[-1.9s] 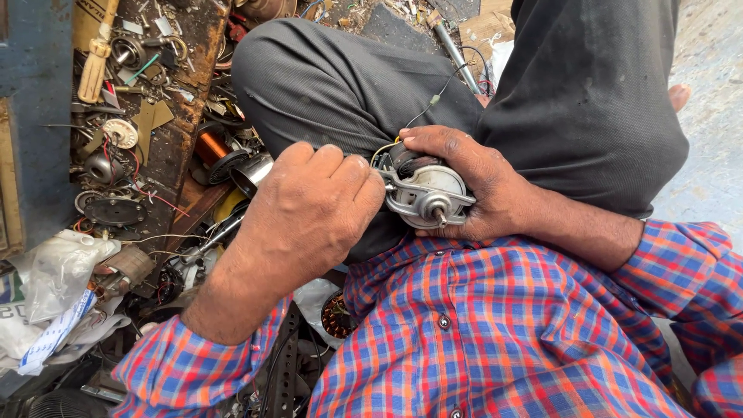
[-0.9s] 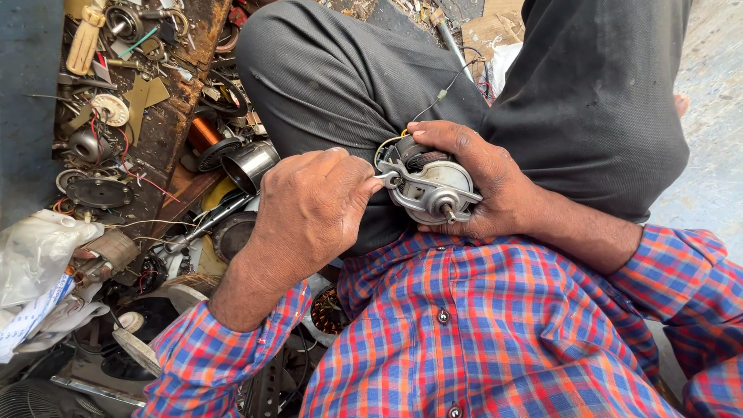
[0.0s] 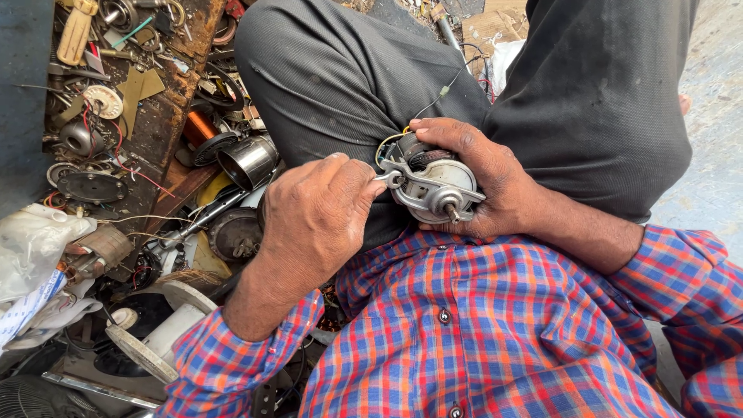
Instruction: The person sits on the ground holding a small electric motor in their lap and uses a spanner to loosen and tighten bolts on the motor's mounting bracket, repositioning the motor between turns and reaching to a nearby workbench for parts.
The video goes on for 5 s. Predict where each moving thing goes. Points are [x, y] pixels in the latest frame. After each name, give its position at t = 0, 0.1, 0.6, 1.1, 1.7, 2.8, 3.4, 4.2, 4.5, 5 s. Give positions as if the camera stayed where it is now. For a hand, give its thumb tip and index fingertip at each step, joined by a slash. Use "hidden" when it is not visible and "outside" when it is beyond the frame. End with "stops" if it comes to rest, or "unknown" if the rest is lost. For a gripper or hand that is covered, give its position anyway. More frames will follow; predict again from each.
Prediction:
small electric motor with bracket: [434, 185] [434, 185] [430, 185] [432, 186] [418, 188] [399, 198] [420, 181] stops
small steel spanner: [383, 179] [382, 181] [356, 192] [387, 183] hidden hidden [346, 172] [384, 180] [387, 184] hidden
left hand: [385, 183]/[366, 183] [383, 188]/[367, 186] [356, 195]/[351, 186] [378, 189]/[372, 185] [375, 198]/[366, 191] [341, 213]/[339, 219] [330, 179]/[320, 184] [367, 199]/[372, 182] [375, 198]/[372, 189] [375, 204]/[365, 188]
right hand: [424, 229]/[419, 135] [424, 228]/[418, 137] [421, 227]/[415, 139] [421, 226]/[418, 136] [409, 223]/[409, 139] [393, 223]/[393, 144] [413, 219]/[405, 132] stops

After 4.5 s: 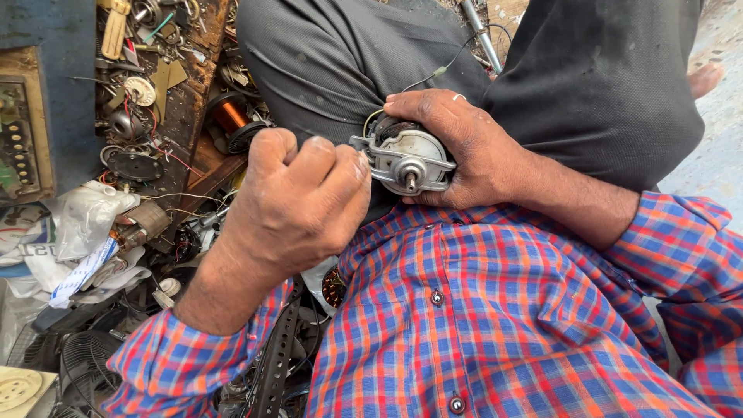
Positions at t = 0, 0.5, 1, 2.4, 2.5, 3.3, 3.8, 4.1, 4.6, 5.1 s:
small electric motor with bracket: [409, 156] [409, 155] [405, 155] [482, 129] [490, 121] [479, 99] [477, 95] [481, 92] [472, 87] [476, 83]
small steel spanner: [367, 159] hidden hidden [380, 144] [394, 137] [404, 107] [393, 128] hidden hidden hidden
left hand: [355, 173]/[352, 165] [358, 180]/[348, 164] [347, 178]/[340, 184] [406, 156]/[414, 140] [413, 148]/[420, 134] [399, 117]/[402, 103] [372, 134]/[377, 118] [389, 119]/[381, 135] [404, 130]/[393, 124] [421, 128]/[408, 130]
right hand: [406, 198]/[390, 106] [403, 198]/[389, 107] [403, 197]/[388, 108] [567, 15]/[426, 82] [539, 28]/[439, 75] [523, 23]/[452, 54] [517, 22]/[484, 60] [521, 28]/[466, 57] [513, 23]/[462, 51] [506, 23]/[460, 50]

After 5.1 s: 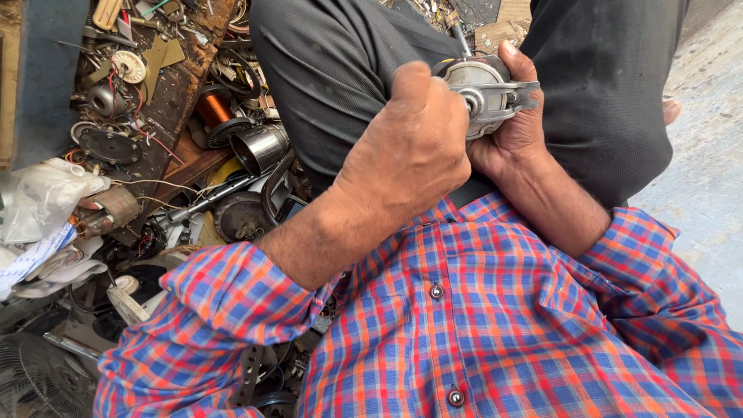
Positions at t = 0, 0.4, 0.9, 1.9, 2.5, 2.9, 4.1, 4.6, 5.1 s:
small electric motor with bracket: [478, 96] [456, 104] [449, 107] [437, 104] [487, 115] [485, 111] [471, 103] [475, 103] [480, 108]
small steel spanner: hidden hidden [418, 125] hidden [426, 140] [422, 136] [428, 114] [398, 149] [460, 158]
left hand: [428, 130]/[415, 131] [412, 131]/[402, 140] [400, 139]/[399, 122] [460, 137]/[460, 123] [411, 156]/[412, 132] [422, 149]/[409, 122] [408, 115]/[401, 104] [441, 169]/[388, 137] [501, 170]/[445, 132]
right hand: [512, 43]/[466, 64] [498, 47]/[455, 64] [492, 52]/[454, 65] [475, 65]/[470, 60] [526, 49]/[442, 70] [528, 50]/[443, 76] [515, 55]/[451, 70] [515, 46]/[444, 69] [512, 52]/[470, 71]

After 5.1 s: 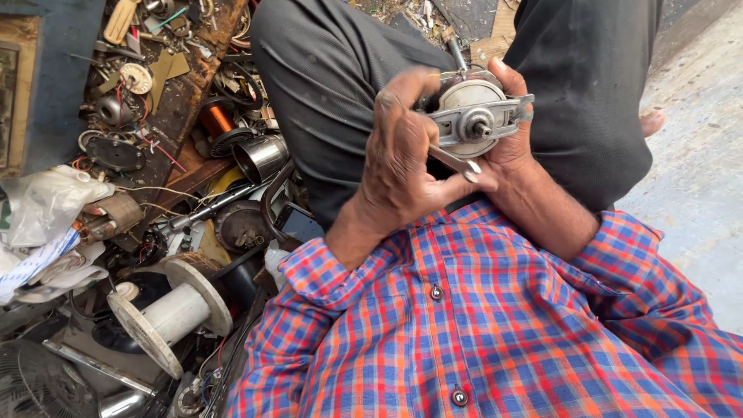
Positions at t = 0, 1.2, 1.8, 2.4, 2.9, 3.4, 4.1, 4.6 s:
small electric motor with bracket: [472, 114] [478, 110] [479, 112] [464, 107] [463, 107] [461, 107] [454, 100] [449, 97]
small steel spanner: [450, 160] [441, 146] [439, 153] [394, 138] [414, 123] [414, 120] hidden hidden
left hand: [492, 173]/[435, 135] [487, 159]/[439, 127] [484, 162]/[439, 128] [376, 152]/[369, 141] [393, 145]/[385, 157] [390, 145]/[385, 156] [395, 139]/[385, 127] [393, 134]/[385, 140]
right hand: [502, 59]/[462, 79] [514, 59]/[463, 78] [513, 60]/[465, 79] [507, 57]/[441, 73] [507, 57]/[446, 71] [504, 59]/[449, 75] [498, 53]/[450, 67] [495, 45]/[453, 55]

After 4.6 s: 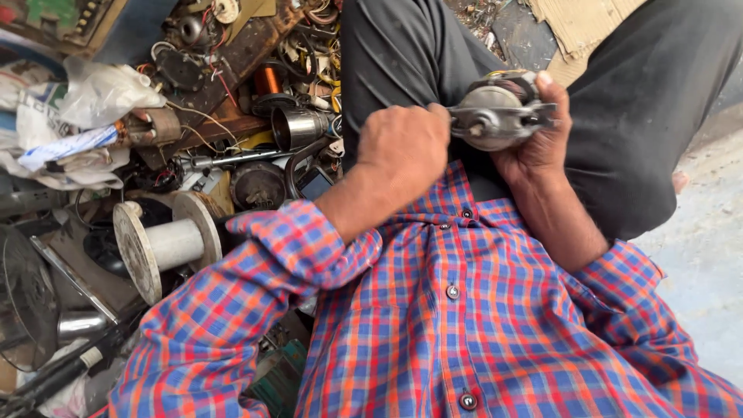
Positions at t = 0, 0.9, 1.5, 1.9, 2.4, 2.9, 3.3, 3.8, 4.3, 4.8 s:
small electric motor with bracket: [496, 113] [526, 113] [523, 112] [519, 112] [532, 115] [543, 118] [544, 120] stops
small steel spanner: hidden [459, 119] [474, 113] [466, 121] [455, 117] [477, 132] [474, 131] [482, 138] [472, 106] [507, 122]
left hand: [439, 128]/[429, 133] [460, 124]/[456, 113] [460, 131]/[451, 127] [443, 133]/[435, 139] [431, 129]/[436, 125] [460, 137]/[463, 140] [458, 132]/[456, 140] [466, 140]/[467, 151] [464, 126]/[471, 117] [498, 124]/[496, 117]
right hand: [552, 76]/[510, 77] [581, 78]/[507, 80] [581, 80]/[510, 81] [575, 76]/[512, 76] [587, 73]/[509, 77] [602, 77]/[512, 80] [602, 76]/[510, 81] [603, 79]/[516, 81] [600, 81]/[524, 83] [598, 78]/[535, 80]

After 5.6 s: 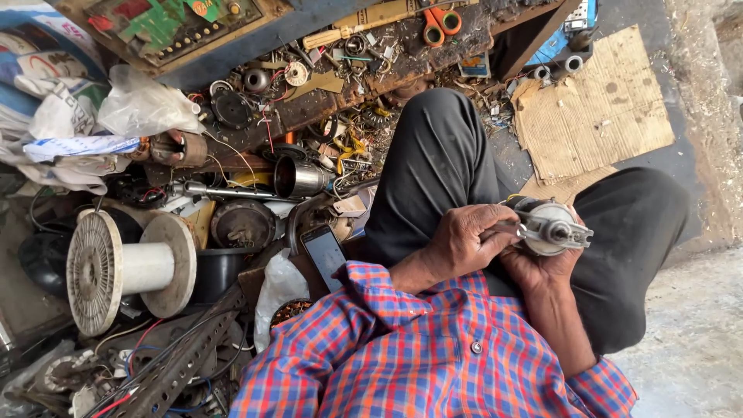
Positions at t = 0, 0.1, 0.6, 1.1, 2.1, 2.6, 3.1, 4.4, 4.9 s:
small electric motor with bracket: [548, 226] [550, 225] [556, 225] [550, 222] [539, 226] [525, 238] [520, 241] [510, 248] [511, 246]
small steel spanner: [506, 229] [513, 229] [518, 213] hidden hidden hidden hidden hidden hidden
blue metal cabinet door: hidden hidden hidden outside [523, 18] [580, 17] [580, 17] hidden hidden
left hand: [516, 238]/[511, 217] [519, 231]/[515, 217] [510, 205]/[513, 182] [325, 56]/[319, 29] [525, 113]/[563, 51] outside outside unknown
right hand: [574, 206]/[545, 201] [576, 203]/[546, 197] [580, 209]/[542, 198] [580, 202]/[533, 194] [574, 206]/[532, 196] [561, 218]/[509, 208] [557, 220]/[504, 209] [549, 225]/[508, 211] [548, 223]/[494, 213]

